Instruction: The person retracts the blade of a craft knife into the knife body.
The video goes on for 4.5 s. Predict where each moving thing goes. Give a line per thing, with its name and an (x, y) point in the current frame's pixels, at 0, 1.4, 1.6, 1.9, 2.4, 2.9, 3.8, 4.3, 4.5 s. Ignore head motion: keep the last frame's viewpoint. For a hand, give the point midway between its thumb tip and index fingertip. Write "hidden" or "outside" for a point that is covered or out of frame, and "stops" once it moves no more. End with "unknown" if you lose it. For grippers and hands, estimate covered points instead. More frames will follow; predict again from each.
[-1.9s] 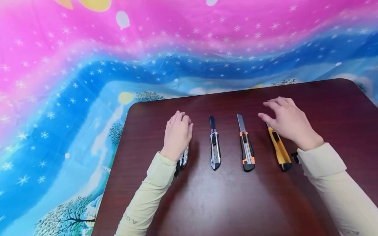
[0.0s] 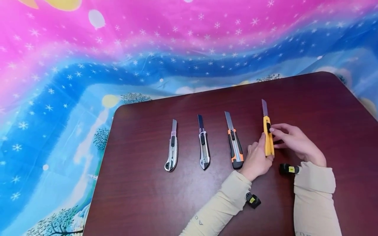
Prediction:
yellow craft knife: (268, 133) (225, 133) (222, 133) (219, 132) (217, 131) (217, 131) (216, 132) stops
left hand: (272, 144) (239, 156) (236, 158) (232, 157) (230, 157) (230, 157) (228, 157) stops
right hand: (274, 129) (224, 121) (219, 121) (214, 122) (213, 122) (213, 119) (212, 121) stops

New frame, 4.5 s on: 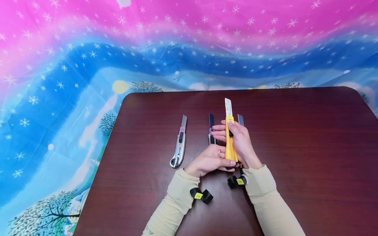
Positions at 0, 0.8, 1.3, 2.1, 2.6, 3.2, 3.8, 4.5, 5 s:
yellow craft knife: (230, 135) (229, 135) (228, 135) (228, 135) (228, 130) (228, 127) stops
left hand: (240, 161) (239, 160) (237, 160) (236, 158) (232, 150) stops

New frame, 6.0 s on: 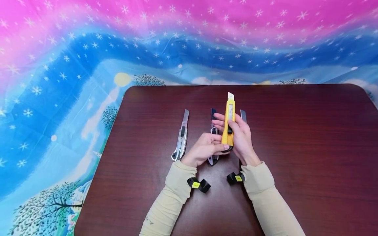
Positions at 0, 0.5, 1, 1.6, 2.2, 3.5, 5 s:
yellow craft knife: (229, 123) (231, 122) (229, 123) (227, 122) (227, 123) (229, 120) (273, 116)
left hand: (232, 145) (232, 142) (233, 144) (232, 142) (230, 140) (230, 139) (244, 149)
right hand: (229, 114) (231, 112) (229, 114) (227, 114) (227, 116) (230, 116) (271, 124)

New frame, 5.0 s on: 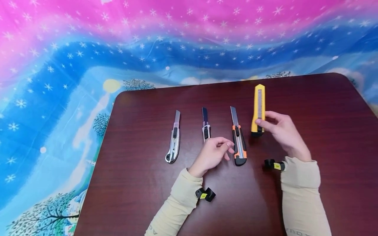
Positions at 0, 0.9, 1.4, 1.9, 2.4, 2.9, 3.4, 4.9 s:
yellow craft knife: (259, 111) (272, 129) (272, 133) (274, 132) (272, 132) (274, 132) stops
orange and black craft knife: (238, 137) (238, 137) (242, 135) (242, 134) (243, 135) (243, 135) (243, 135) (244, 128)
left hand: (234, 145) (247, 151) (247, 151) (247, 150) (246, 148) (246, 148) (246, 149) (251, 156)
right hand: (258, 118) (273, 135) (275, 137) (275, 130) (273, 133) (273, 131) (246, 131) (238, 119)

